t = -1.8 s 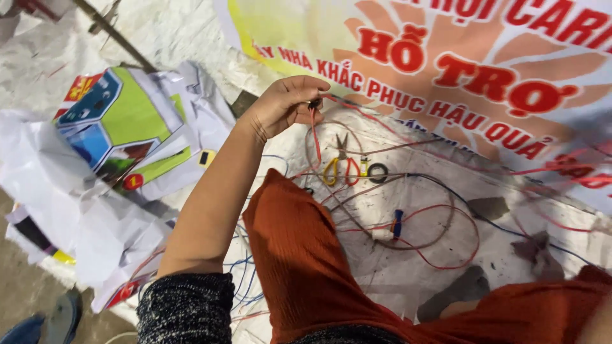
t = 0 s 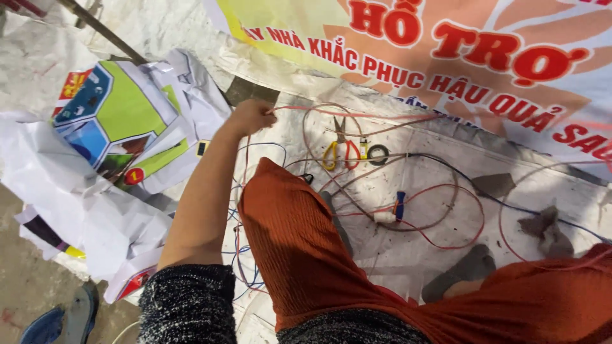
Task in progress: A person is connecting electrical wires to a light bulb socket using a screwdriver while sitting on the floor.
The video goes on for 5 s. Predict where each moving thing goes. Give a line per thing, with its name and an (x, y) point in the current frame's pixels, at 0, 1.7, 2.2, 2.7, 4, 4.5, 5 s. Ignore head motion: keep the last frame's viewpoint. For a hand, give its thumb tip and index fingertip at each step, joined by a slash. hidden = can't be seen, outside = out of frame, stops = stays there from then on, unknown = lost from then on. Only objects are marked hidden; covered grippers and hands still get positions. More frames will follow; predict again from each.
red electrical wire: (325, 112) (376, 112) (401, 139) outside (306, 137) (341, 131) (323, 141)
left hand: (276, 122)/(274, 117) (261, 114)/(258, 115) (198, 120)/(191, 126) (274, 66)/(286, 87) (195, 76)/(211, 75) (236, 69)/(254, 74) (291, 90)/(302, 109)

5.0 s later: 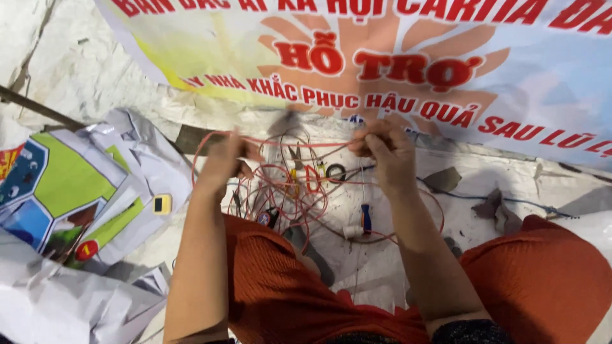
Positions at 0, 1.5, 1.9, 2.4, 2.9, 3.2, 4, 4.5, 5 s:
red electrical wire: (277, 182) (305, 185) (309, 187) (304, 181) (302, 182) (300, 183) (290, 206) (290, 207) (288, 212)
white light bulb socket: (353, 231) (353, 236) (402, 192) (391, 212) (385, 219) (368, 185) (323, 174) (318, 173) (315, 173)
small white socket cap: hidden hidden hidden hidden hidden (368, 197) (338, 183) (332, 181) (330, 181)
left hand: (238, 139)/(253, 153) (293, 155)/(302, 152) (286, 160)/(294, 160) (294, 159)/(299, 159) (289, 157)/(294, 157) (288, 166)/(294, 167) (317, 189)/(323, 157) (314, 185)/(320, 159) (313, 176)/(313, 158)
right hand: (367, 135)/(360, 132) (358, 234)/(357, 229) (395, 196)/(409, 193) (390, 209)/(404, 214) (377, 215)/(390, 212) (364, 190)/(367, 183) (343, 163)/(328, 167) (335, 175)/(318, 179) (333, 181)/(317, 178)

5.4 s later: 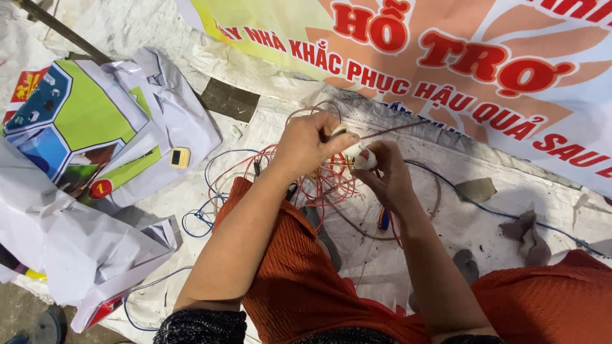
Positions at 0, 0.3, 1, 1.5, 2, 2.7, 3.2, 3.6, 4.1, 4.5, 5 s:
red electrical wire: (325, 182) (324, 171) (324, 172) (336, 184) (350, 172) (351, 177) (350, 178) (352, 177) (320, 190) (319, 196) (323, 199)
white light bulb socket: (348, 145) (325, 111) (288, 92) (324, 135) (315, 134) (329, 142) (326, 138) (330, 135) (337, 143) (326, 137) (329, 143)
small white socket cap: (364, 161) (363, 161) (360, 205) hidden hidden hidden hidden hidden hidden (339, 221) (339, 221)
blue and orange screwdriver: (384, 220) (384, 220) (384, 220) (384, 220) (384, 220) (384, 220) (384, 220) (384, 220) (392, 209) (373, 189) (541, 181)
left hand: (354, 134)/(337, 132) (320, 98)/(313, 99) (270, 78)/(289, 56) (337, 150)/(347, 130) (334, 150)/(341, 131) (342, 154)/(356, 132) (339, 152)/(350, 131) (345, 157)/(347, 126) (351, 158)/(352, 139) (343, 152)/(342, 132) (339, 156)/(340, 138)
right hand: (350, 171)/(367, 149) (356, 171)/(360, 155) (356, 214)/(359, 204) outside/(336, 333) (340, 320)/(346, 306) (373, 266)/(370, 259) (325, 317)/(310, 307) (347, 240)/(340, 235) (383, 223)/(382, 210) (374, 182)/(371, 177) (495, 209)/(516, 156)

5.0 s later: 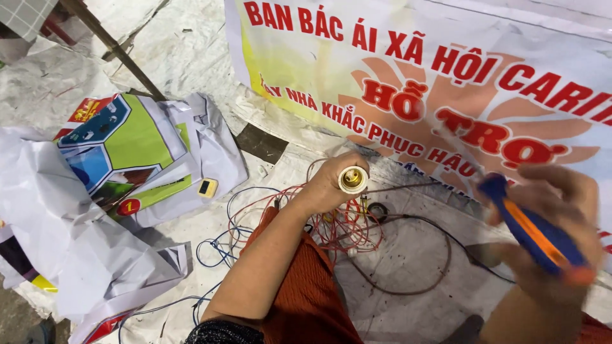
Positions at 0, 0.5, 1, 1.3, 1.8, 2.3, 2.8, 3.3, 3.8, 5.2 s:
white light bulb socket: (353, 180) (353, 188) (355, 191) (357, 189) (361, 190) (360, 193) (363, 195) (370, 206) (367, 197) (362, 189)
blue and orange screwdriver: (531, 229) (486, 277) (485, 282) (474, 284) (466, 291) (475, 291) (486, 292) (485, 294) (404, 307) (477, 299)
left hand: (360, 192)/(363, 176) (360, 203)/(364, 186) (360, 206)/(365, 191) (360, 205)/(365, 188) (365, 205)/(369, 188) (366, 207)/(370, 191) (366, 210)/(369, 195) (366, 216)/(375, 204) (365, 202)/(371, 192) (368, 200)/(368, 183)
right hand: (493, 249)/(508, 205) (461, 289)/(465, 252) (451, 291)/(459, 258) (441, 290)/(450, 260) (433, 290)/(444, 265) (443, 295)/(454, 265) (453, 298)/(465, 264) (448, 300)/(454, 265) (380, 303)/(390, 284) (447, 299)/(457, 268)

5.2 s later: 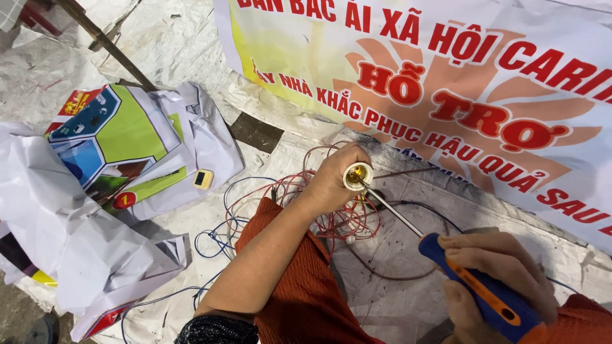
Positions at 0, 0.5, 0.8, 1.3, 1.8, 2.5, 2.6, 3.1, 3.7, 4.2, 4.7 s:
white light bulb socket: (358, 176) (359, 177) (354, 174) (354, 180) (361, 189) (355, 183) stops
blue and orange screwdriver: (478, 287) (450, 292) (457, 290) (495, 265) (493, 272) (492, 284) (492, 283) (511, 264) (502, 263) (510, 281) (505, 267)
left hand: (365, 187)/(364, 170) (364, 186)/(365, 169) (362, 183)/(361, 168) (363, 193)/(363, 176) (365, 199)/(367, 185) (362, 194)/(362, 180) stops
right hand: (447, 288)/(458, 256) (417, 290)/(432, 263) (426, 289)/(439, 261) (470, 268)/(474, 238) (462, 282)/(465, 248) (455, 291)/(467, 256) (453, 291)/(467, 255) (483, 264)/(485, 236) (476, 264)/(479, 235) (479, 285)/(483, 248) (476, 273)/(483, 239)

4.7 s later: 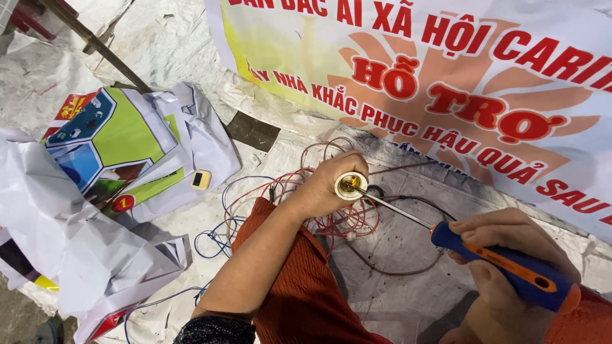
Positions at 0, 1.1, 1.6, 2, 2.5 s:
blue and orange screwdriver: (501, 265) (524, 257) (491, 290) (505, 297) (503, 295)
right hand: (472, 271)/(479, 237) (502, 257)/(498, 230) (466, 301)/(472, 266) (475, 306)/(480, 272) (473, 303)/(479, 271)

